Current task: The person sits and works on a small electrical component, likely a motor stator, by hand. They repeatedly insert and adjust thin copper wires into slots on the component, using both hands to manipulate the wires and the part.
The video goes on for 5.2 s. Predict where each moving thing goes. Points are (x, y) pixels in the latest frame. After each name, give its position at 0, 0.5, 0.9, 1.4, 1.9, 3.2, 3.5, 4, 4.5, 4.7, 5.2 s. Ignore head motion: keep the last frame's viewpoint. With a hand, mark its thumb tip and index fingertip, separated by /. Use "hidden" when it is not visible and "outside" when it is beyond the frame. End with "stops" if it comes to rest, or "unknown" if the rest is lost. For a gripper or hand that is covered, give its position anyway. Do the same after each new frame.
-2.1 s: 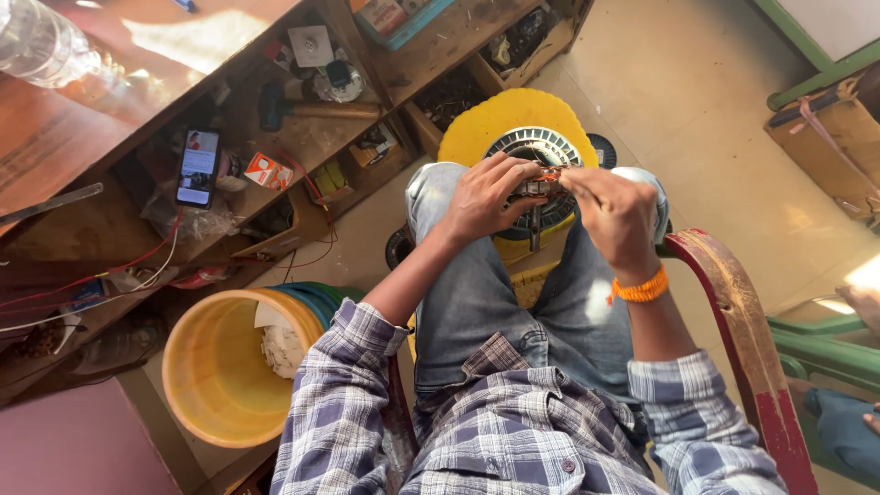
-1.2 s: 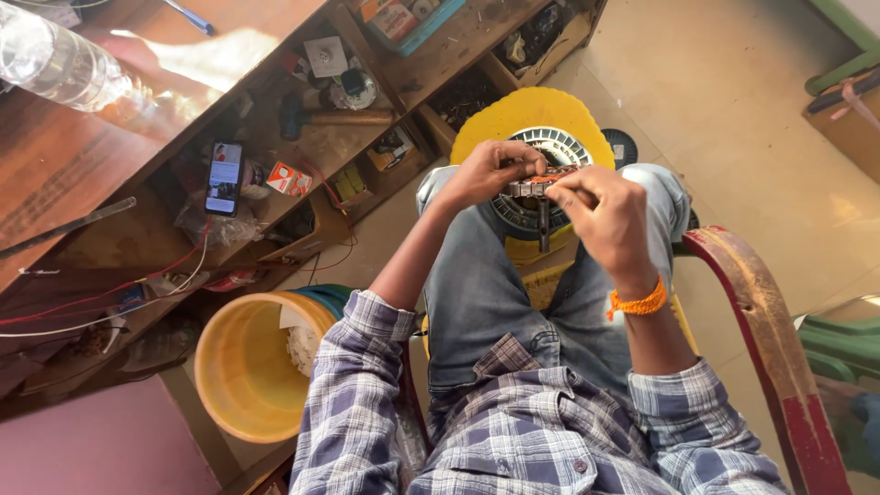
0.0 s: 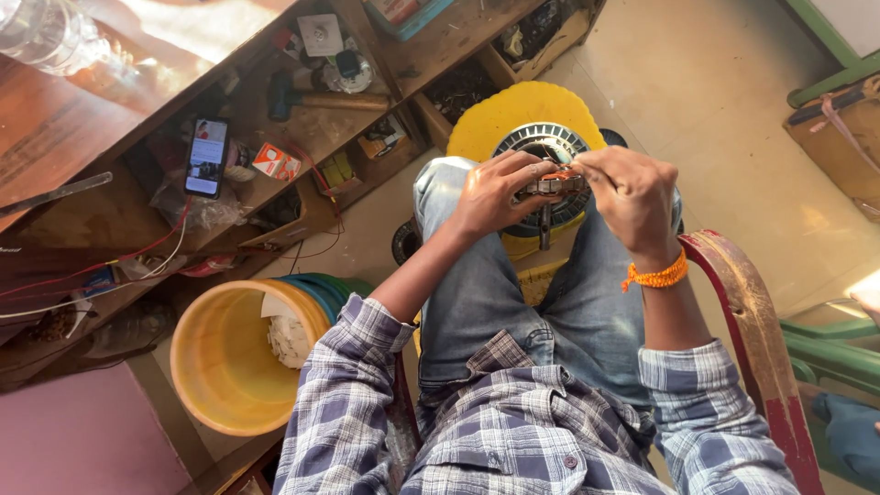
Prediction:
thin brown wire-guiding tool: hidden hidden (586, 200) (565, 218) (596, 240) (597, 162) (582, 152) (595, 189) (564, 222) (565, 232) (617, 196)
left hand: (552, 201)/(553, 167) (567, 167)/(557, 163) (537, 172)/(544, 171) (531, 174)/(542, 168) (554, 208)/(547, 168) (553, 201)/(544, 169) (556, 190)/(545, 165) (539, 171)/(542, 177) (533, 177)/(539, 173) (538, 201)/(543, 174) (551, 204)/(553, 166)
right hand: (579, 160)/(583, 157) (565, 150)/(570, 146) (555, 190)/(561, 184) (535, 204)/(538, 198) (577, 228)/(572, 224) (566, 151)/(575, 148) (557, 149)/(564, 146) (563, 179)/(569, 175) (534, 213)/(535, 207) (546, 219)/(544, 215) (585, 179)/(595, 180)

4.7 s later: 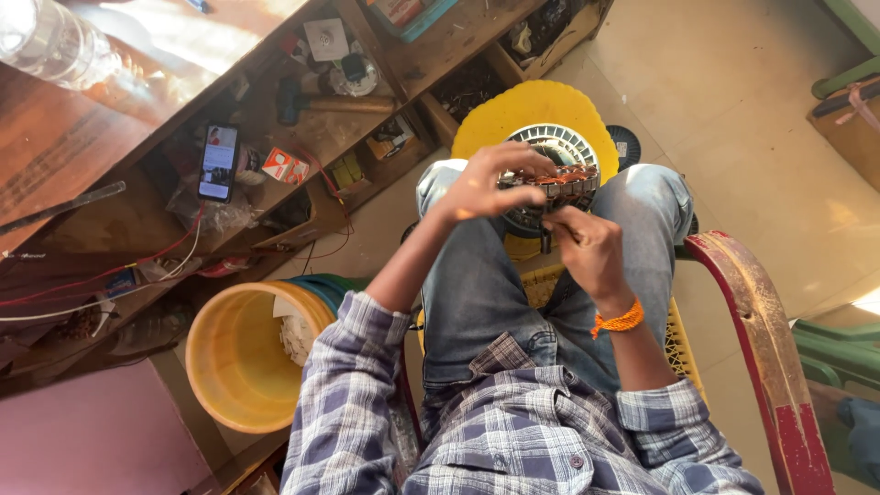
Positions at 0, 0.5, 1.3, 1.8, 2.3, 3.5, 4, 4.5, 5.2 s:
thin brown wire-guiding tool: (571, 232) (622, 196) (589, 210) (571, 218) (579, 231) (601, 155) (596, 191) (577, 211) (631, 207)
left hand: (542, 201)/(547, 174) (556, 204)/(557, 166) (566, 163)/(573, 161) (541, 172)/(549, 166) (538, 174)/(550, 163) (568, 175)/(555, 165) (550, 169)/(554, 167) (540, 170)/(553, 163) (563, 201)/(556, 167)
right hand: (551, 220)/(549, 215) (589, 180)/(600, 180) (576, 148)/(589, 148) (544, 207)/(548, 206) (549, 219)/(545, 212) (574, 149)/(581, 150) (563, 185)/(571, 181) (546, 198)/(549, 192) (601, 195)/(605, 190)

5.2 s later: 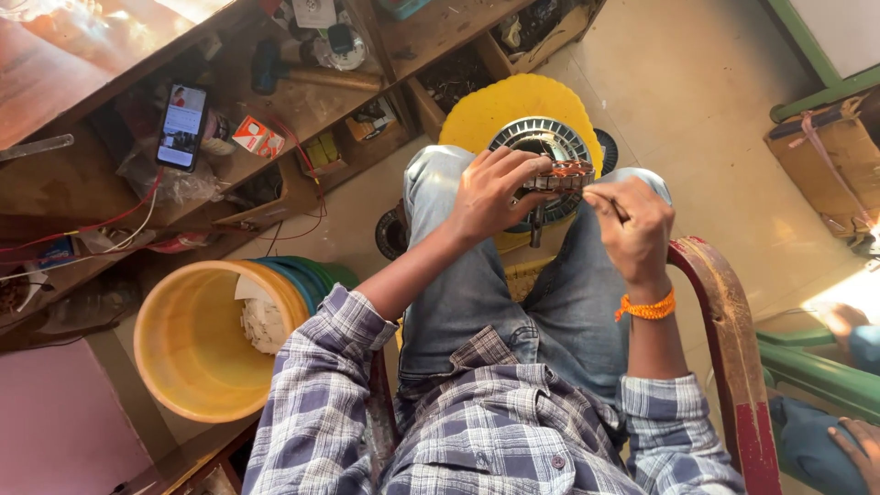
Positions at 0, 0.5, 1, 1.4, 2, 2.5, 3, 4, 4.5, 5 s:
thin brown wire-guiding tool: (617, 209) (592, 158) (607, 178) (574, 215) hidden hidden hidden hidden hidden hidden
left hand: (551, 198)/(548, 163) (561, 194)/(549, 164) (538, 165)/(537, 171) (528, 168)/(529, 171) (534, 171)/(548, 170) (530, 173)/(545, 176) (551, 188)/(567, 161) (547, 203)/(558, 164) (570, 155)/(569, 150) (530, 172)/(534, 166)
right hand: (589, 194)/(593, 190) (563, 148)/(569, 146) (574, 170)/(584, 169) (549, 208)/(551, 203) (548, 228)/(545, 216) (544, 231)/(540, 221) (544, 241)/(537, 228) (573, 146)/(574, 141) (560, 140)/(571, 138) (529, 204)/(535, 201)

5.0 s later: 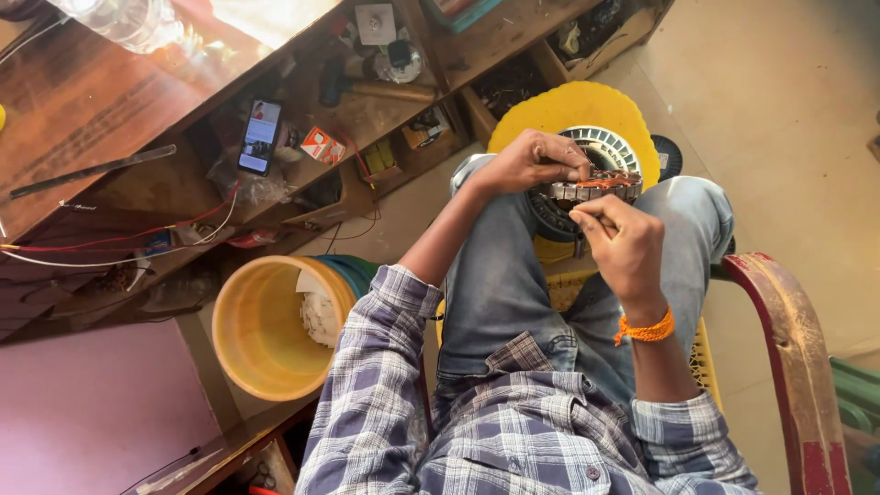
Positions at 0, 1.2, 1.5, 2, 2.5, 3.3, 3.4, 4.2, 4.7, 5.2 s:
thin brown wire-guiding tool: hidden (645, 159) (633, 180) (613, 216) (636, 252) (651, 172) (648, 172) (672, 155) (608, 222) (637, 249)
left hand: (580, 180)/(585, 175) (608, 195)/(599, 169) (609, 168)/(617, 161) (575, 178)/(583, 172) (595, 215)/(600, 171) (601, 208)/(601, 170) (602, 208)/(603, 170) (617, 170)/(623, 167) (586, 172)/(592, 164) (602, 211)/(602, 165)
right hand: (577, 213)/(584, 210) (619, 158)/(624, 154) (610, 157)/(618, 152) (585, 205)/(593, 202) (621, 237)/(619, 235) (625, 160)/(623, 156) (623, 162)/(621, 158) (640, 153)/(645, 150) (580, 205)/(586, 202) (615, 234)/(616, 230)

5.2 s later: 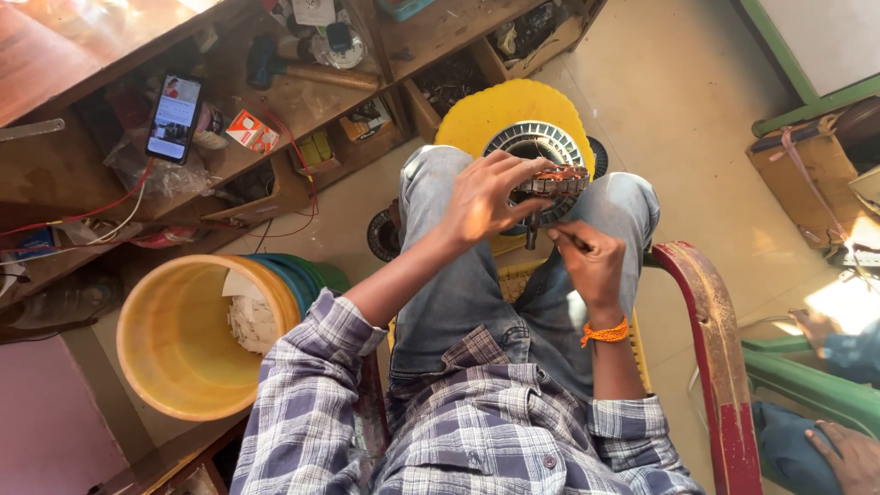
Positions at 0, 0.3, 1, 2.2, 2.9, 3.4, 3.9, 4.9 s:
thin brown wire-guiding tool: (576, 242) (612, 212) (594, 176) (582, 178) (612, 234) (611, 195) (583, 155) (588, 150)
left hand: (546, 205)/(546, 161) (539, 198)/(546, 162) (537, 192)/(554, 159) (543, 165)/(548, 159) (553, 203)/(561, 163) (553, 201)/(551, 161) (554, 201)/(552, 161) (563, 176)/(546, 166)
right hand: (557, 228)/(557, 224) (581, 196)/(584, 193) (565, 162)/(566, 158) (549, 167)/(559, 166) (589, 215)/(589, 217) (586, 173)/(590, 169) (563, 141)/(563, 139) (566, 136)/(571, 135)

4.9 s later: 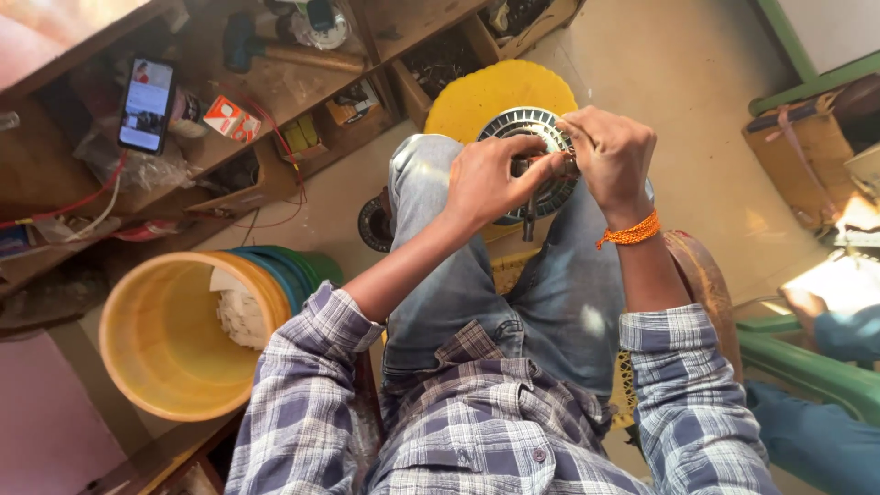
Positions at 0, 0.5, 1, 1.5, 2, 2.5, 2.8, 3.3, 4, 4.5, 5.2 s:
thin brown wire-guiding tool: (583, 136) (583, 161) (583, 185) (554, 232) (613, 200) (623, 205) (639, 208) (601, 148) (586, 183) (576, 205) (615, 218)
left hand: (556, 164)/(539, 153) (547, 159)/(544, 152) (527, 145)/(533, 150) (518, 157)/(525, 154) (544, 169)/(533, 159) (557, 200)/(544, 155) (553, 195)/(545, 156) (552, 194)/(543, 155) (543, 152)/(543, 131) (516, 159)/(523, 157) (548, 198)/(546, 159)
right hand: (560, 121)/(565, 121) (552, 130)/(566, 132) (550, 170)/(560, 171) (533, 217)/(534, 215) (596, 187)/(596, 182) (602, 193)/(604, 192) (608, 189)/(610, 186) (571, 129)/(575, 129) (537, 133)/(549, 128) (545, 199)/(551, 196) (589, 201)/(590, 199)

